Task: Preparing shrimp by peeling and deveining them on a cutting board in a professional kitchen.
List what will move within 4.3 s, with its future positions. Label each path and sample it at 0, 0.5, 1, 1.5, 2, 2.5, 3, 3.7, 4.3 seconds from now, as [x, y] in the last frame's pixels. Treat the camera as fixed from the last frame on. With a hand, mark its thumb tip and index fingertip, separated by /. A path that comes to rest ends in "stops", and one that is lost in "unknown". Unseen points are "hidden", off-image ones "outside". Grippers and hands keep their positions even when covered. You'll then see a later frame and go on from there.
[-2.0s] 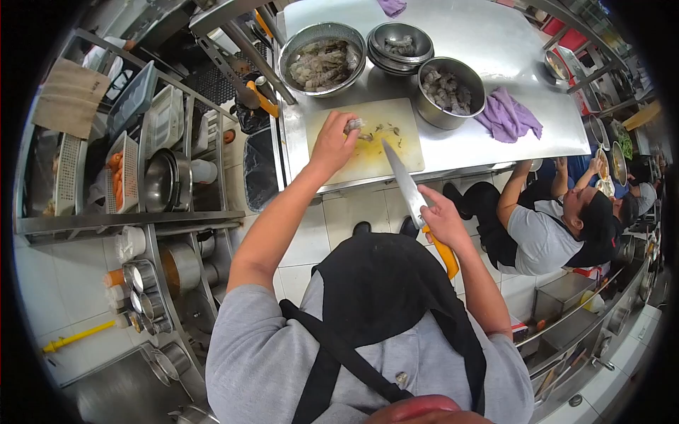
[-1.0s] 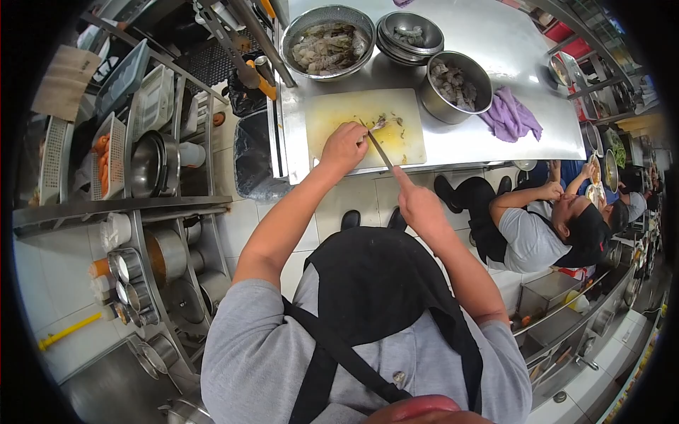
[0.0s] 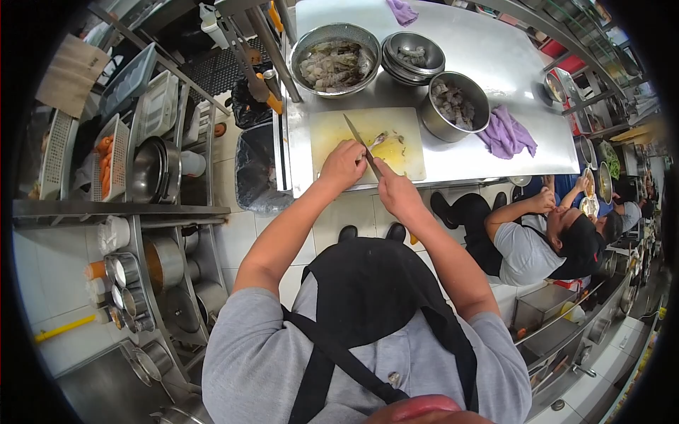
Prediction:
large knife with orange handle: [377, 172] [372, 174] [375, 187] [376, 192] [367, 182] [358, 174] [430, 189] [422, 200] [424, 203]
raw grey shrimp: [373, 143] [364, 140] [359, 144] [355, 147] [352, 147] [352, 146] [358, 112] hidden hidden
left hand: [361, 159]/[360, 153] [355, 162]/[354, 156] [347, 166]/[350, 158] [343, 170]/[346, 162] [341, 171]/[343, 163] [342, 171]/[343, 163] [352, 113]/[353, 111] [430, 114]/[432, 109] [425, 105]/[418, 104]
right hand: [380, 183]/[378, 159] [377, 186]/[373, 164] [380, 197]/[375, 174] [381, 198]/[375, 177] [374, 191]/[367, 170] [364, 182]/[358, 162] [430, 196]/[432, 177] [425, 208]/[424, 188] [428, 211]/[425, 190]

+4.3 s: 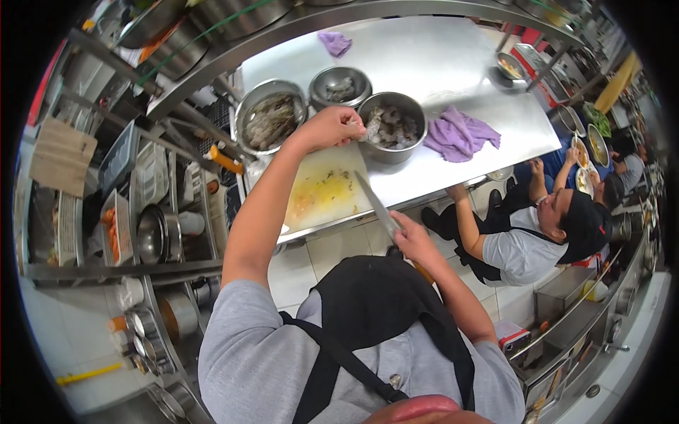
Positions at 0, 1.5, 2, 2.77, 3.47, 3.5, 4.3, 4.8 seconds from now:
large knife with orange handle: [390, 226] [344, 233] [342, 235] [361, 249] [372, 245] [372, 243] [365, 235] [370, 229]
raw grey shrimp: [368, 129] [312, 182] [302, 184] [306, 194] [305, 187] [306, 184] [317, 190] [317, 192]
left hand: [361, 133]/[355, 134] [312, 189]/[308, 189] [305, 188]/[300, 189] [296, 189]/[293, 189] [300, 195]/[300, 185] [299, 194]/[299, 183] [321, 195]/[313, 185] [316, 201]/[314, 189]
right hand: [395, 233]/[390, 213] [345, 234]/[342, 214] [345, 236]/[339, 217] [364, 250]/[352, 231] [376, 247]/[368, 228] [376, 246]/[368, 227] [369, 238]/[359, 219] [374, 233]/[364, 215]

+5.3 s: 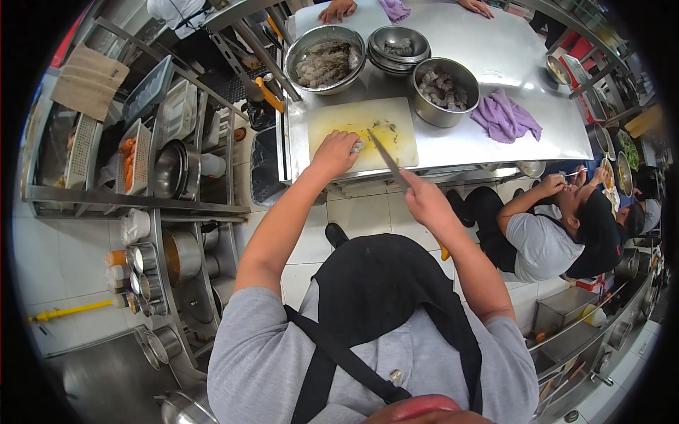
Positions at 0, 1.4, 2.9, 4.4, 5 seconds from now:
large knife with orange handle: [404, 185] [386, 179] [371, 177] [346, 170] [344, 172]
raw grey shrimp: [358, 144] [353, 144] [348, 144] [332, 144] [331, 148]
left hand: [354, 153]/[354, 142] [345, 155]/[344, 150] [340, 161]/[341, 154] [332, 167]/[331, 159] [329, 172]/[329, 163]
right hand: [410, 190]/[405, 171] [394, 194]/[388, 171] [379, 188]/[371, 167] [353, 176]/[345, 158] [352, 179]/[343, 161]

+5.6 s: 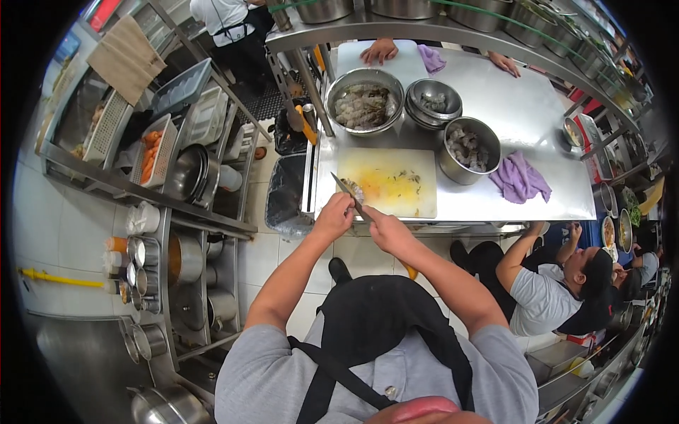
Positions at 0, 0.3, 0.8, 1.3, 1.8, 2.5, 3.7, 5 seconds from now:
large knife with orange handle: [364, 215] [394, 218] [428, 243] [430, 252] [406, 238] [401, 233] [392, 228] [409, 251]
raw grey shrimp: [356, 192] [355, 191] [360, 90] hidden hidden hidden hidden hidden
raw grey shrimp: hidden hidden hidden hidden [394, 142] [359, 180] [363, 172] [366, 183]
left hand: [349, 209]/[349, 204] [354, 199]/[351, 192] [370, 98]/[367, 85] [456, 154]/[461, 152] [394, 140]/[392, 139] [359, 182]/[352, 182] [365, 181]/[359, 179] [359, 179]/[368, 174]
right hand: [371, 225]/[365, 208] [397, 220]/[392, 201] [430, 247]/[430, 229] [431, 258]/[433, 238] [408, 245]/[405, 222] [404, 233]/[399, 216] [396, 228]/[392, 211] [414, 254]/[409, 236]

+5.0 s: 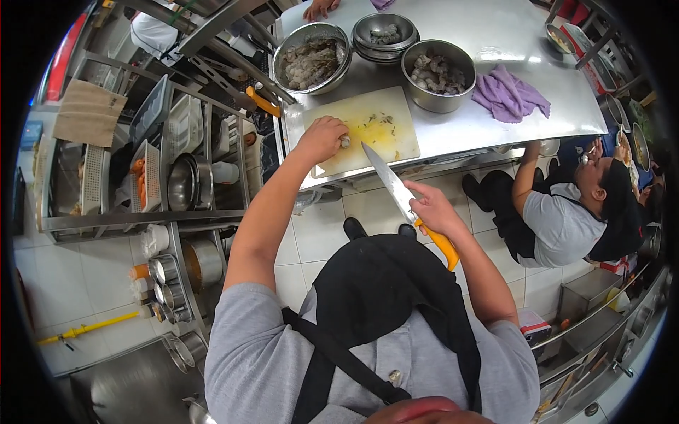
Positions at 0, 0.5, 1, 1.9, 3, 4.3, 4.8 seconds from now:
large knife with orange handle: [404, 200] [405, 194] [399, 188] [398, 177] [411, 169] [387, 178] [385, 178]
raw grey shrimp: [345, 140] [350, 141] [352, 138] [353, 139] [355, 137] [357, 138] [363, 135]
left hand: [336, 138]/[344, 130] [350, 147]/[346, 142] [345, 140]/[344, 138] [350, 147]/[349, 140] [348, 145]/[352, 126] [351, 149]/[349, 143] [357, 145]/[360, 140]
right hand: [409, 203]/[402, 185] [407, 195]/[401, 177] [400, 188]/[393, 169] [403, 180]/[396, 163] [415, 174]/[411, 153] [391, 185]/[392, 166] [387, 192]/[388, 170]

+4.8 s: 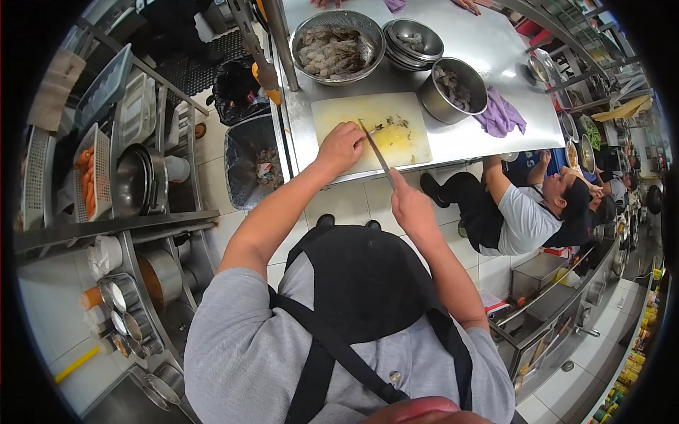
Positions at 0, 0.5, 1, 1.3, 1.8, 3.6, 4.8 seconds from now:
large knife with orange handle: [390, 178] [378, 161] [401, 172] [395, 178] [391, 182] [356, 162] [421, 177]
raw grey shrimp: [366, 134] [370, 131] [369, 137] [366, 137] [363, 133] [354, 135] [352, 84]
left hand: [359, 142]/[362, 137] [360, 144]/[363, 138] [357, 146]/[359, 141] [355, 144]/[357, 139] [351, 145]/[353, 140] [340, 154]/[343, 145] [344, 85]/[343, 78]
right hand: [394, 192]/[393, 171] [382, 174]/[381, 153] [403, 183]/[402, 159] [400, 185]/[398, 164] [396, 193]/[396, 170] [361, 171]/[358, 150] [422, 180]/[425, 161]

